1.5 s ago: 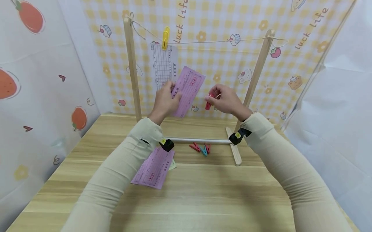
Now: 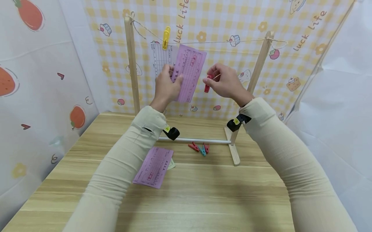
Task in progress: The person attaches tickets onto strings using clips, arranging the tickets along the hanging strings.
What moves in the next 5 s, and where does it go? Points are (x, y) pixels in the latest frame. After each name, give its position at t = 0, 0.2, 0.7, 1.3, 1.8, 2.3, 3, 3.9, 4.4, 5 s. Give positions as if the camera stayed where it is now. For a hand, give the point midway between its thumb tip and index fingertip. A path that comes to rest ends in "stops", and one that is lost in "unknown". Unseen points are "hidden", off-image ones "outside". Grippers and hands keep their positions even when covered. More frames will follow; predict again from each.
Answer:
red clothespin: (208, 84) (208, 80) (207, 70) (204, 51) (199, 40) (197, 36) (191, 34) (189, 42) (188, 44) (187, 43)
right hand: (204, 77) (205, 73) (203, 61) (201, 42) (199, 30) (199, 24) (196, 20) (191, 29) (190, 32) (184, 32)

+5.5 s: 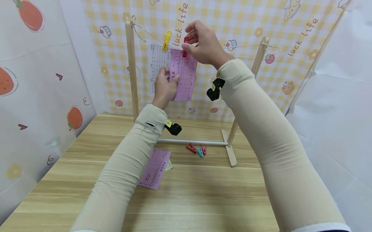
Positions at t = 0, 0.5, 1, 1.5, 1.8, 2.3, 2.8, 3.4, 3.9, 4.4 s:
left hand: (173, 72) (173, 73) (171, 72) (169, 73) (165, 71) (159, 76) (156, 88) (152, 101) (151, 107) (151, 116)
right hand: (182, 36) (186, 33) (196, 36) (205, 46) (209, 52) (209, 66) (211, 81) (209, 95) (208, 105) (206, 113)

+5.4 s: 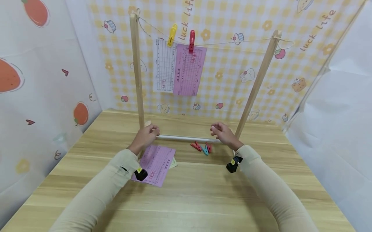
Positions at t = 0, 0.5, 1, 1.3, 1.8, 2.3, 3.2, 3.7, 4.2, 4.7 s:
left hand: (156, 130) (159, 137) (160, 141) (159, 144) (159, 149) (158, 155) (159, 160) (159, 158) (160, 156) (156, 153)
right hand: (210, 126) (210, 131) (208, 136) (208, 138) (206, 141) (207, 144) (206, 147) stops

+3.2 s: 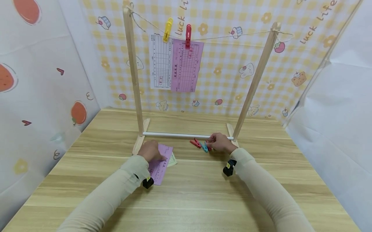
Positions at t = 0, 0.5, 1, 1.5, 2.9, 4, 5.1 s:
pink paper ticket: (158, 164) (158, 163) (159, 161) (159, 159) (161, 153) (168, 141) (176, 131)
pinkish-red clothespin: (208, 145) (209, 145) (209, 144) (211, 143) (213, 138) (214, 133) (215, 130)
left hand: (158, 158) (158, 157) (159, 154) (155, 151) (158, 144) (166, 134) (174, 125)
right hand: (206, 144) (206, 146) (207, 146) (208, 144) (210, 140) (210, 134) (209, 129)

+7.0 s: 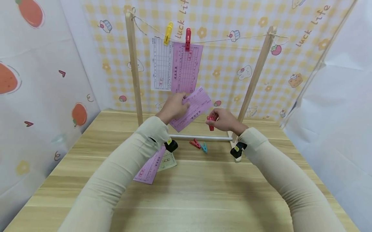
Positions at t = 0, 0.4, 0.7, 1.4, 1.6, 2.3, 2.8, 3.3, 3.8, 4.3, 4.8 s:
pink paper ticket: (191, 110) (193, 105) (197, 100) (199, 88) (200, 86) (204, 79) (206, 74) (208, 70) stops
pinkish-red clothespin: (211, 123) (211, 120) (212, 116) (216, 105) (217, 102) (220, 93) (221, 84) (219, 73) (219, 54) (218, 34) (214, 33)
left hand: (188, 101) (191, 99) (192, 94) (193, 83) (194, 81) (197, 73) (198, 69) (199, 65) stops
right hand: (206, 121) (207, 117) (208, 113) (213, 101) (214, 99) (217, 90) (217, 81) (216, 65) (218, 45) (223, 25) (218, 20)

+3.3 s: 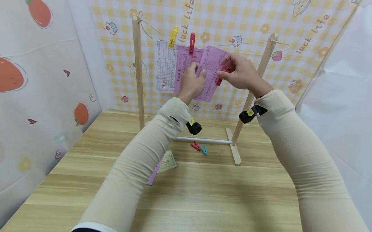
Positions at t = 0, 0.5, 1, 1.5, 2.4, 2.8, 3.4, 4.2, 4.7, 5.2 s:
pinkish-red clothespin: (221, 76) (222, 58) (222, 39) (218, 38) (214, 44) stops
left hand: (202, 68) (202, 68) (203, 68) (203, 69) (202, 69) (201, 68) (199, 68) (199, 69) (196, 68) (186, 66)
right hand: (218, 69) (221, 49) (226, 30) (222, 26) (215, 32) (214, 33) (211, 35) (210, 33) (215, 34) (226, 40)

